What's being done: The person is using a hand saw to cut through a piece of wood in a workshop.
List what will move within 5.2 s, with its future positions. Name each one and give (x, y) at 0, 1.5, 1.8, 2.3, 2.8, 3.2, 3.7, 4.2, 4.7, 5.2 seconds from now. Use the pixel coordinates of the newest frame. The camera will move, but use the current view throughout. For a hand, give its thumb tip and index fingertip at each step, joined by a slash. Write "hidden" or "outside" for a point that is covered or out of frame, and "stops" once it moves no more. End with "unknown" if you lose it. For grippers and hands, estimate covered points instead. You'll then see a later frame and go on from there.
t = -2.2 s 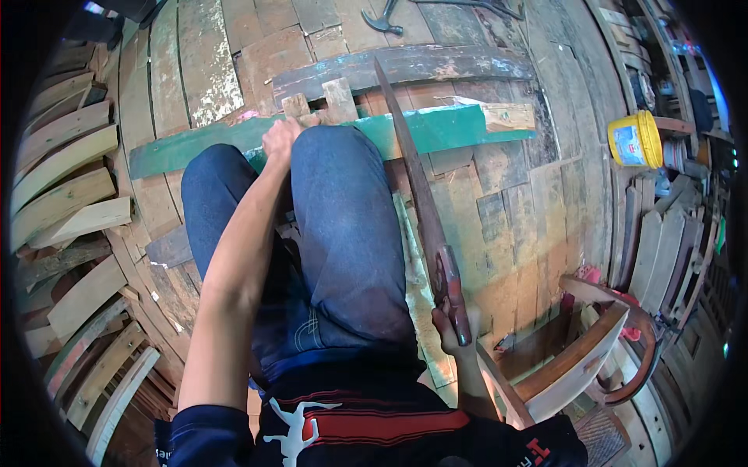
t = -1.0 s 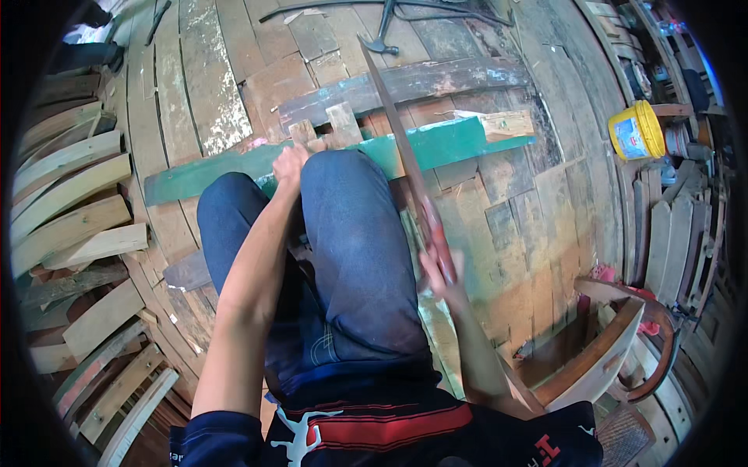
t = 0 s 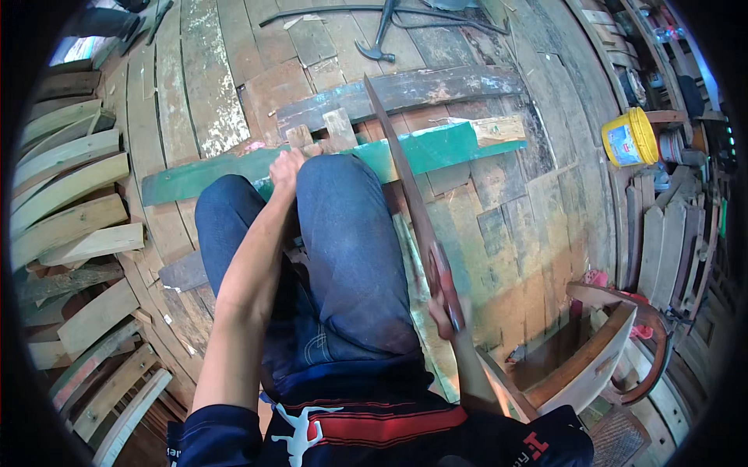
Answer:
hand saw with red-brown wooden handle: (417, 208) (422, 221) (394, 147) (395, 145) (396, 142) (408, 179) (414, 200) (418, 208) (398, 155) (392, 138)
left hand: (319, 153)/(294, 160) (311, 150)/(294, 158) (310, 152)/(291, 159) (303, 152)/(286, 160) (318, 151)/(294, 156) (316, 148)/(294, 156) (319, 151)/(293, 159) (315, 155)/(291, 159) (309, 153)/(290, 158) (299, 154)/(290, 159)
right hand: (431, 300)/(437, 305) (436, 304)/(442, 280) (406, 222)/(411, 231) (409, 234)/(417, 247) (409, 226)/(415, 237) (423, 268)/(429, 278) (430, 294)/(436, 269) (437, 306)/(447, 274) (413, 229)/(422, 239) (401, 198)/(411, 209)

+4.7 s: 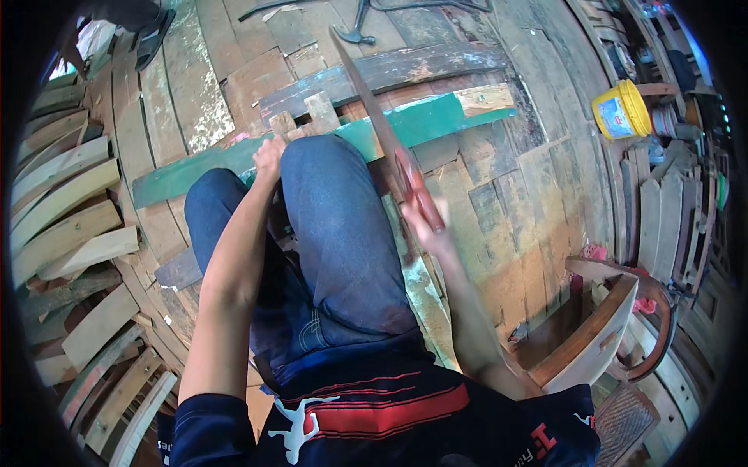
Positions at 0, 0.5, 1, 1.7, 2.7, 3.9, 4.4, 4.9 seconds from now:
hand saw with red-brown wooden handle: (386, 134) (379, 117) (418, 191) (410, 200) (395, 152) (399, 188) stops
right hand: (406, 208)/(416, 217) (392, 178)/(403, 188) (459, 276)/(466, 285) (439, 285)/(440, 287) (408, 218)/(420, 228) (420, 278)/(431, 290) (419, 273)/(426, 281) (419, 281)/(426, 289)

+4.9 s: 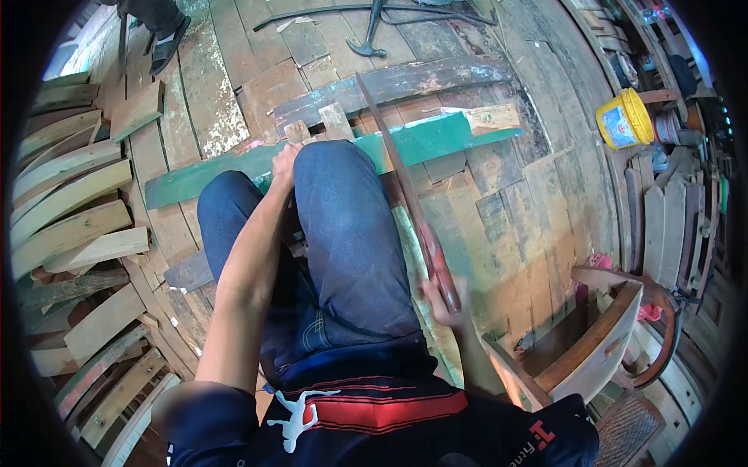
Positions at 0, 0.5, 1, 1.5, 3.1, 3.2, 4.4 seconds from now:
hand saw with red-brown wooden handle: (409, 194) (405, 181) (395, 157) (398, 138) (408, 200) (408, 201) (394, 143)
left hand: (305, 159)/(298, 157) (308, 157)/(301, 156) (309, 157)/(302, 156) (316, 149)/(312, 149) (303, 161)/(297, 156) (302, 161)/(296, 156) (308, 162)/(303, 157)
right hand: (426, 285)/(434, 292) (419, 264)/(426, 276) (408, 235)/(412, 241) (408, 203)/(414, 211) (423, 269)/(420, 263) (426, 275)/(422, 267) (404, 207)/(413, 218)

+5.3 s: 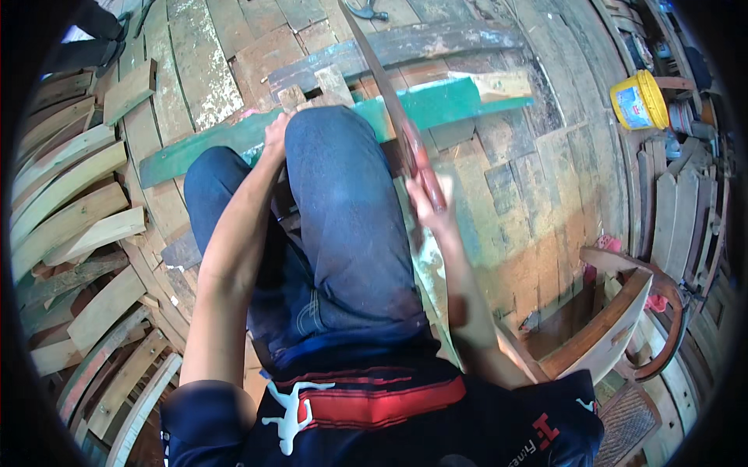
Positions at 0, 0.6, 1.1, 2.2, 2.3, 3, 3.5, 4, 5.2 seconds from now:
hand saw with red-brown wooden handle: (394, 107) (392, 146) (403, 170) (392, 117) (397, 155) (385, 118) (377, 103) (369, 102) (390, 148)
left hand: (299, 132)/(293, 127) (293, 131)/(288, 128) (290, 130)/(286, 127) (298, 128)/(293, 127) (293, 130)/(288, 130) (295, 127)/(287, 126) (290, 132)/(286, 126) (277, 138)/(275, 131) (278, 133)/(278, 131)
right hand: (411, 194)/(420, 206) (416, 231)/(422, 237) (424, 255)/(430, 264) (412, 203)/(413, 205) (422, 237)/(424, 239) (403, 208)/(414, 219) (392, 183)/(402, 191) (384, 184)/(396, 192) (407, 232)/(411, 223)

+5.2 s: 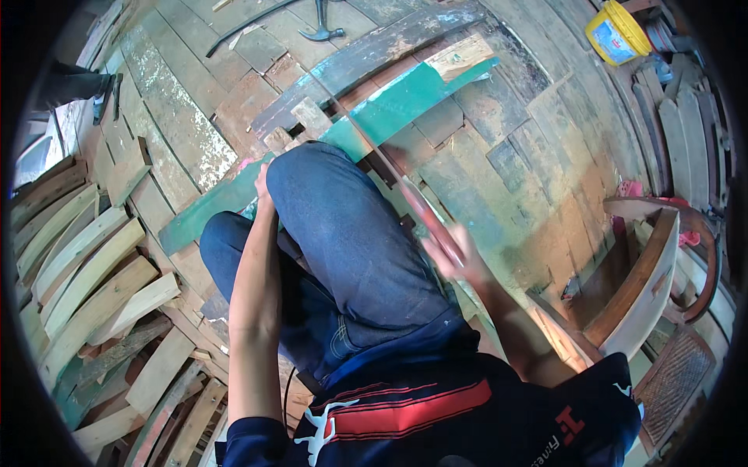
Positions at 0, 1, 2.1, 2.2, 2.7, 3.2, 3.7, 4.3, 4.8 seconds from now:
hand saw with red-brown wooden handle: (385, 160) (360, 120) (373, 166) (398, 189) (403, 196) (403, 183) (396, 174) (368, 136) (375, 140)
right hand: (423, 239)/(424, 228) (402, 202)/(412, 209) (415, 237)/(415, 221) (439, 261)/(432, 243) (444, 268)/(438, 257) (440, 260)/(443, 261) (440, 252)/(434, 235) (413, 225)/(423, 231) (412, 222)/(420, 229)

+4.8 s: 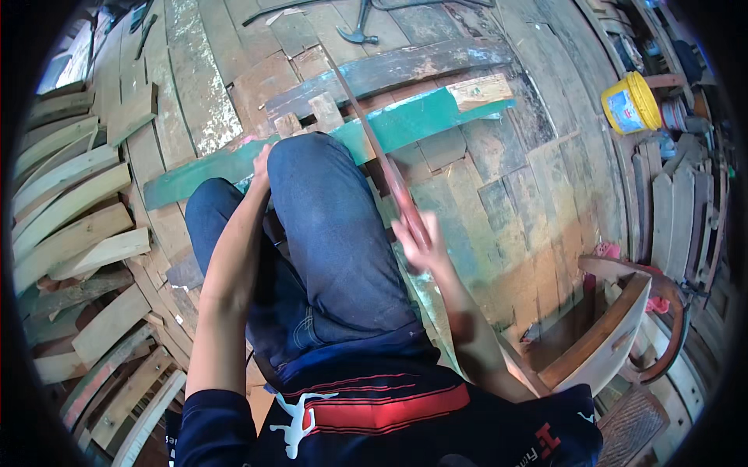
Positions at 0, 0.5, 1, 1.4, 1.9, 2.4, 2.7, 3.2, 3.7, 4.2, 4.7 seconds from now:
hand saw with red-brown wooden handle: (379, 152) (371, 157) (379, 171) (379, 159) (380, 171) (387, 192) (370, 129) (380, 146) (385, 170) (381, 178) (378, 179)
right hand: (396, 237)/(401, 245) (402, 242)/(411, 251) (414, 253)/(422, 265) (404, 243)/(413, 252) (415, 252)/(425, 265) (421, 275)/(420, 270) (395, 206)/(401, 210) (397, 227)/(408, 237) (414, 249)/(417, 254) (412, 258)/(421, 266) (414, 264)/(416, 268)

